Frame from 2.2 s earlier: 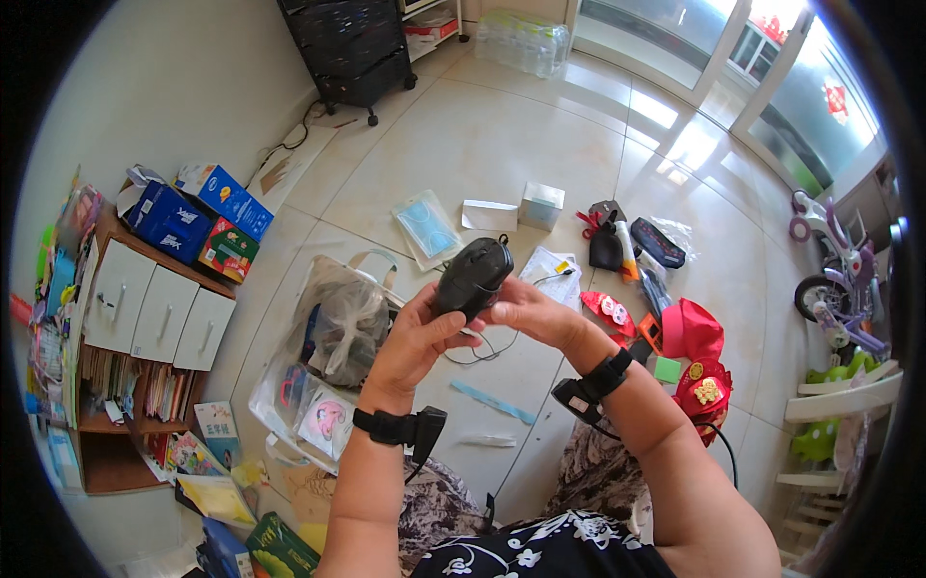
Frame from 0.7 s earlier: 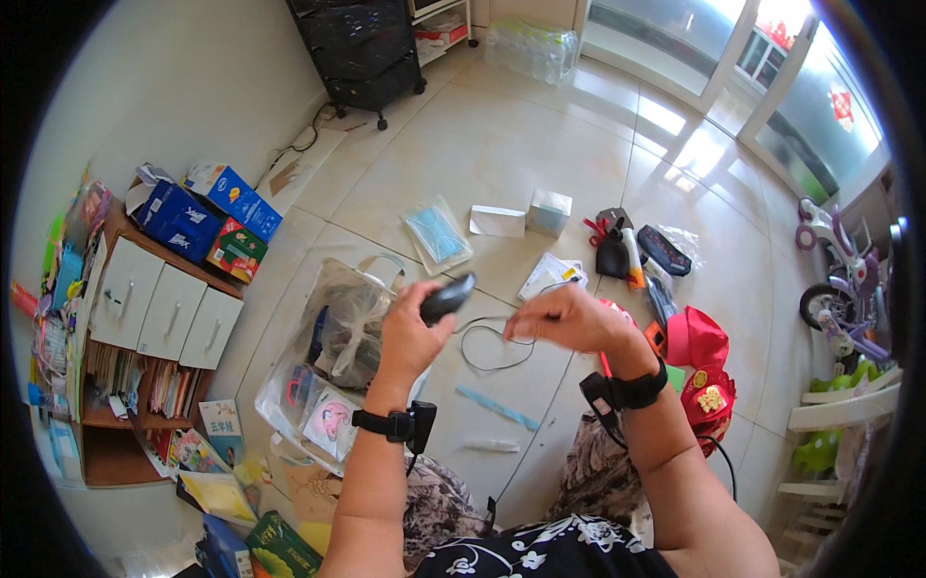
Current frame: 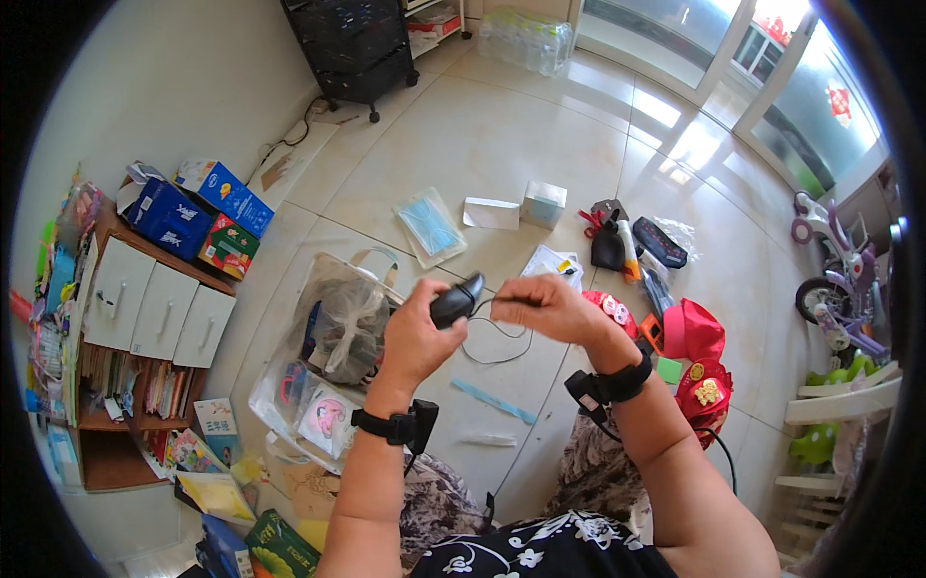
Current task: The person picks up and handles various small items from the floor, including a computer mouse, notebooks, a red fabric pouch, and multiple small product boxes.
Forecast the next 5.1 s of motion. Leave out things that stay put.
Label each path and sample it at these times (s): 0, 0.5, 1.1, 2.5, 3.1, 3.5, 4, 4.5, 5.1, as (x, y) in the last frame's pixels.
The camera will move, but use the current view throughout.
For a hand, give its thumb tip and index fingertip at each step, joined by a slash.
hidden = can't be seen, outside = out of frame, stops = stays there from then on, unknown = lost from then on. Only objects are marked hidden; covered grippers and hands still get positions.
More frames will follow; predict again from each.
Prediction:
black wired computer mouse: (457, 301) (445, 282) (456, 282) (451, 278) (493, 338) (436, 282) (483, 290) (464, 272) (426, 306)
left hand: (467, 318)/(449, 287) (448, 300)/(431, 274) (453, 296)/(440, 276) (440, 294)/(430, 273) (468, 348)/(471, 307) (448, 301)/(427, 279) (464, 310)/(474, 279) (440, 285)/(464, 265) (436, 346)/(410, 309)
right hand: (499, 306)/(495, 307) (488, 319)/(486, 325) (487, 316)/(481, 321) (483, 315)/(474, 321) (514, 268)/(505, 276) (491, 321)/(486, 322) (502, 272)/(495, 272) (505, 274)/(489, 263) (438, 333)/(435, 298)

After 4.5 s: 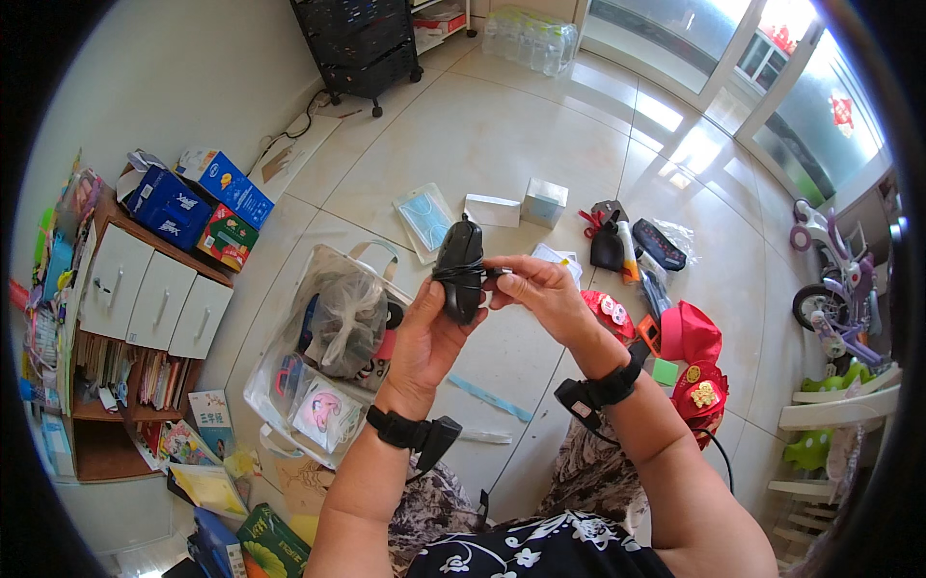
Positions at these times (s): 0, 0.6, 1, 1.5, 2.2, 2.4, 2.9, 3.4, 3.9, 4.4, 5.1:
black wired computer mouse: (462, 269) (422, 302) (360, 342) hidden hidden hidden hidden hidden hidden hidden hidden
stack of thin white notebooks: (558, 262) (558, 262) (558, 262) (558, 262) (558, 262) (558, 262) (544, 280) (532, 321) (530, 322) (539, 325) (546, 351)
small flat white box: hidden hidden hidden hidden (534, 276) (534, 276) (534, 276) (521, 324) (515, 327) (503, 341) (494, 366)
small yellow tag: (561, 265) (561, 265) (561, 265) (561, 265) (561, 265) (561, 265) (561, 265) (541, 303) (534, 302) (533, 323) hidden
left hand: (437, 280)/(461, 261) (432, 343)/(406, 305) (348, 397)/(335, 385) (376, 401)/(364, 387) (532, 312)/(530, 296) (536, 329)/(534, 321) (525, 362)/(524, 358) (517, 368)/(515, 365) (506, 341)/(494, 334) (517, 352)/(504, 324) (520, 357)/(524, 353)
right hand: (503, 271)/(487, 260) (434, 329)/(431, 294) (364, 360)/(371, 318) (376, 351)/(367, 338) (580, 288)/(577, 279) (552, 305)/(558, 279) (547, 313)/(547, 292) (553, 353)/(551, 342) (540, 329)/(552, 324) (556, 337)/(553, 324) (560, 350)/(556, 342)

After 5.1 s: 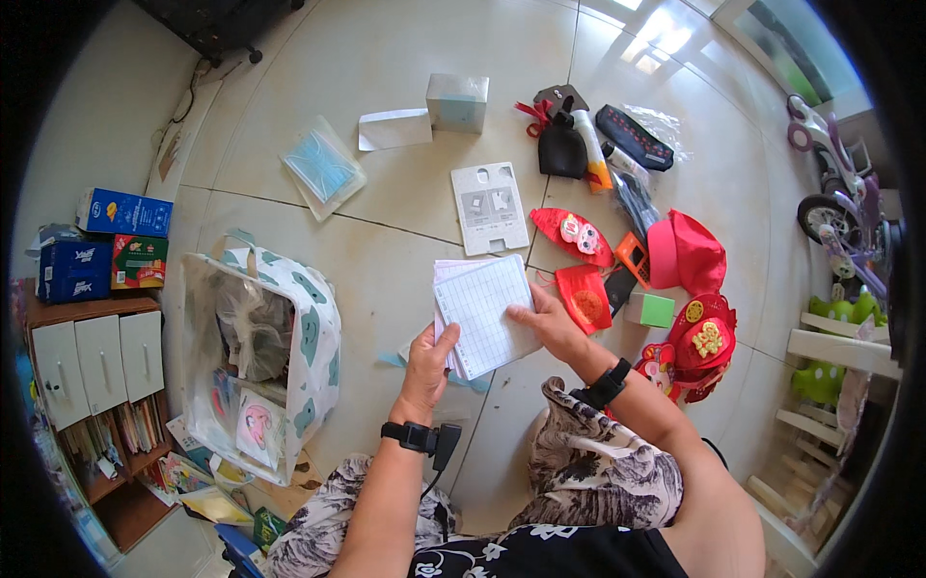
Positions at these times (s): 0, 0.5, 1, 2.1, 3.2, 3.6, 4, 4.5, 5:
stack of thin white notebooks: (486, 314) (513, 321) (522, 345) (516, 383) (529, 377) (507, 352) (496, 314) (492, 336) (428, 317)
left hand: (456, 320)/(465, 309) (469, 320)/(492, 313) (478, 317)/(506, 320) (486, 339)/(510, 347) (481, 329)/(510, 346) (452, 333)/(474, 324) (467, 332)/(469, 306) (469, 342)/(471, 327) (431, 342)/(428, 329)
right hand: (512, 299)/(508, 283) (544, 289)/(521, 283) (540, 344)/(512, 319) (518, 372)/(493, 335) (522, 375)/(494, 337) (534, 343)/(511, 317) (511, 309)/(506, 288) (514, 319)/(505, 307) (498, 227)/(527, 199)

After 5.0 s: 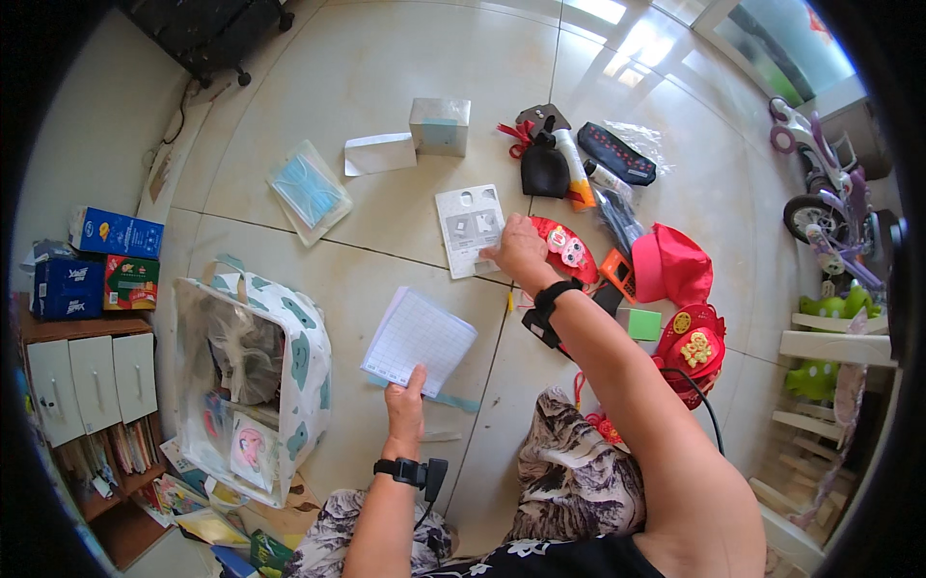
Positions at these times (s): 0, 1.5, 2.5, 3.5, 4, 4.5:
stack of thin white notebooks: (418, 341) (392, 352) (382, 351) (187, 376) (288, 358) (316, 353)
blue and white QR code card: (472, 231) (476, 259) (461, 331) (119, 369) (264, 335) (293, 331)
left hand: (422, 365)/(418, 352) (398, 370)/(390, 354) (386, 370)/(375, 350) (193, 398)/(187, 361) (278, 363)/(267, 346) (305, 365)/(291, 344)
right hand: (486, 250)/(514, 221) (490, 278)/(518, 239) (493, 323)/(482, 289) (180, 354)/(194, 348) (298, 338)/(303, 328) (307, 366)/(309, 350)

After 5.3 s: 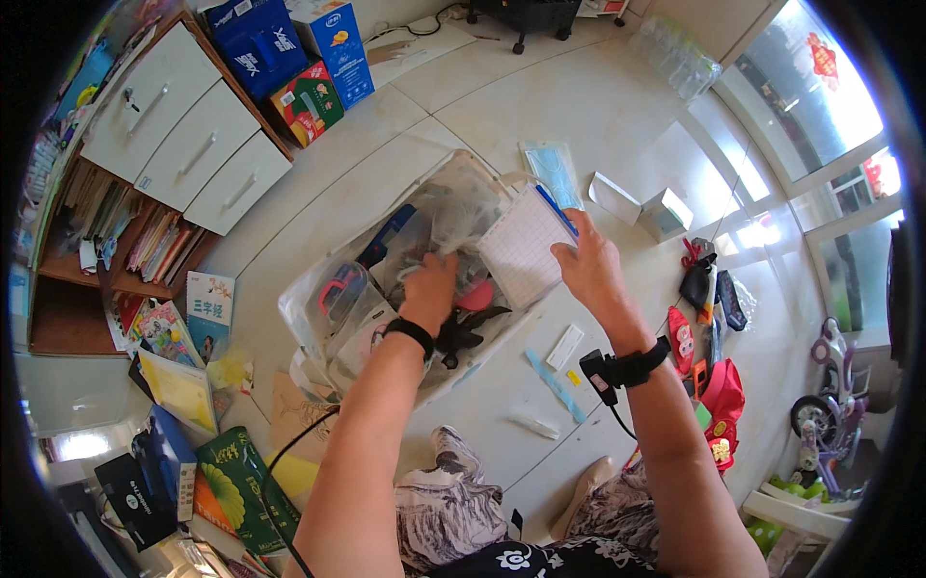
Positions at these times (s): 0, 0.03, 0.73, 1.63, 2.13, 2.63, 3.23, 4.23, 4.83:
stack of thin white notebooks: (527, 247) (527, 248) (456, 277) hidden hidden hidden hidden hidden hidden
blue and white QR code card: (556, 210) (556, 210) (481, 241) hidden hidden hidden hidden hidden hidden
small flat white box: (564, 347) (564, 347) (564, 347) (564, 347) (584, 322) (529, 302) hidden (457, 306) (457, 306)
knotted translucent plastic bag of items: (453, 224) (450, 225) (416, 239) (460, 248) stops
light blue plastic ruler: (554, 386) (554, 386) (554, 386) (554, 386) (554, 386) (554, 386) (554, 386) (518, 394) (554, 389)
slim white stick in clear wrapper: (535, 425) (535, 425) (535, 425) (535, 425) (535, 425) (535, 425) (535, 425) (534, 406) (571, 403)
left hand: (443, 279)/(441, 263) (436, 275)/(436, 261) (392, 250)/(393, 243) (487, 311)/(486, 295) (535, 354)/(539, 337) (528, 306)/(529, 302) (503, 318)/(498, 290) (546, 357)/(545, 345) (653, 382)/(658, 372)
right hand: (558, 242)/(568, 213) (557, 243)/(567, 212) (479, 268)/(490, 249) (591, 352)/(588, 342) (581, 336)/(578, 335) (570, 330)/(558, 327) (571, 375)/(573, 372) (545, 413)/(545, 403) (661, 385)/(675, 384)

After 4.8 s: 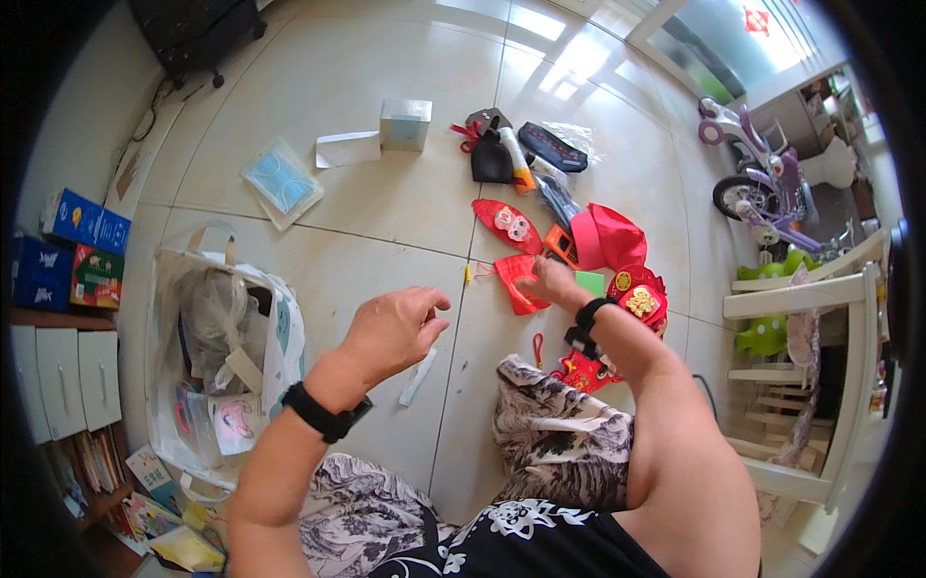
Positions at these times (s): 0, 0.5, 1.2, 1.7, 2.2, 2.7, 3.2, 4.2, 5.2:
red drawstring fabric pouch: (521, 283) (437, 279) (449, 282) (440, 287) (431, 293) (405, 292) (361, 241) (184, 351) (184, 351)
light blue plastic ruler: (382, 374) (394, 358) stops
left hand: (443, 320)/(444, 305) (435, 296)/(432, 292) (436, 295)/(437, 294) (423, 285)/(426, 281) (407, 285)/(412, 284) (385, 285)/(390, 282) (368, 297)/(372, 296) (203, 379)/(201, 376) (454, 304)/(458, 300)
right hand: (518, 283)/(537, 268) (445, 312)/(440, 298) (470, 234)/(466, 237) (459, 241)/(452, 247) (455, 241)/(446, 245) (439, 273)/(432, 256) (388, 190)/(380, 181) (220, 327)/(210, 304) (508, 234)/(524, 207)

